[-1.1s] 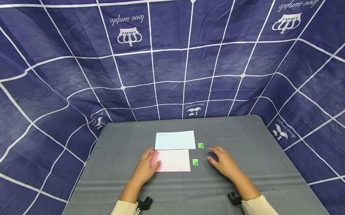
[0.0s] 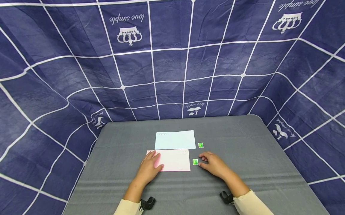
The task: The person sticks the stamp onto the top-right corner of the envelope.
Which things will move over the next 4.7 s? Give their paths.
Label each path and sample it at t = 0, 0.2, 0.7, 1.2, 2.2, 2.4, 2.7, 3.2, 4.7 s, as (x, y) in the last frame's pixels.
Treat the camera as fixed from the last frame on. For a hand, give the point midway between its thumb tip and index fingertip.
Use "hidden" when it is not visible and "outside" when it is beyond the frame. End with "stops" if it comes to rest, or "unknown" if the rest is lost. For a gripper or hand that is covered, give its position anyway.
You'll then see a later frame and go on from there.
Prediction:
green postage stamp: (195, 162) (195, 162) (195, 162) (195, 162) (195, 161) (195, 160) (195, 160) (195, 156) (185, 152)
right hand: (198, 163) (197, 163) (196, 164) (196, 164) (197, 164) (198, 163) (198, 163) (197, 160) (186, 156)

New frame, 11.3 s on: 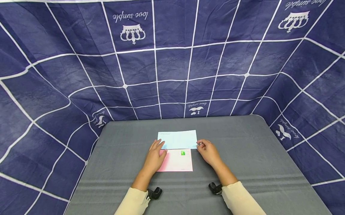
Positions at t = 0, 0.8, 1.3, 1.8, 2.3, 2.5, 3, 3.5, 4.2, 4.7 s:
right hand: (196, 146) (202, 145) (205, 146) (205, 146) (204, 146) (204, 146) stops

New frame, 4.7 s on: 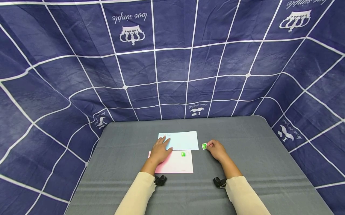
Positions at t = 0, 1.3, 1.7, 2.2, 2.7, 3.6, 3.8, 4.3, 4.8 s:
green postage stamp: (204, 146) (201, 140) (198, 137) (194, 134) (193, 134) (191, 133) stops
right hand: (207, 149) (203, 142) (199, 138) (196, 136) (195, 136) (193, 135) stops

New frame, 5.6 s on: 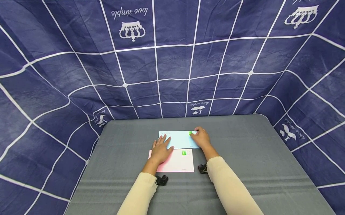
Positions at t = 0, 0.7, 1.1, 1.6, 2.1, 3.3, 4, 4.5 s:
right hand: (192, 134) (190, 134) (191, 134) (191, 134) (191, 134) (193, 133) (196, 131) (199, 131)

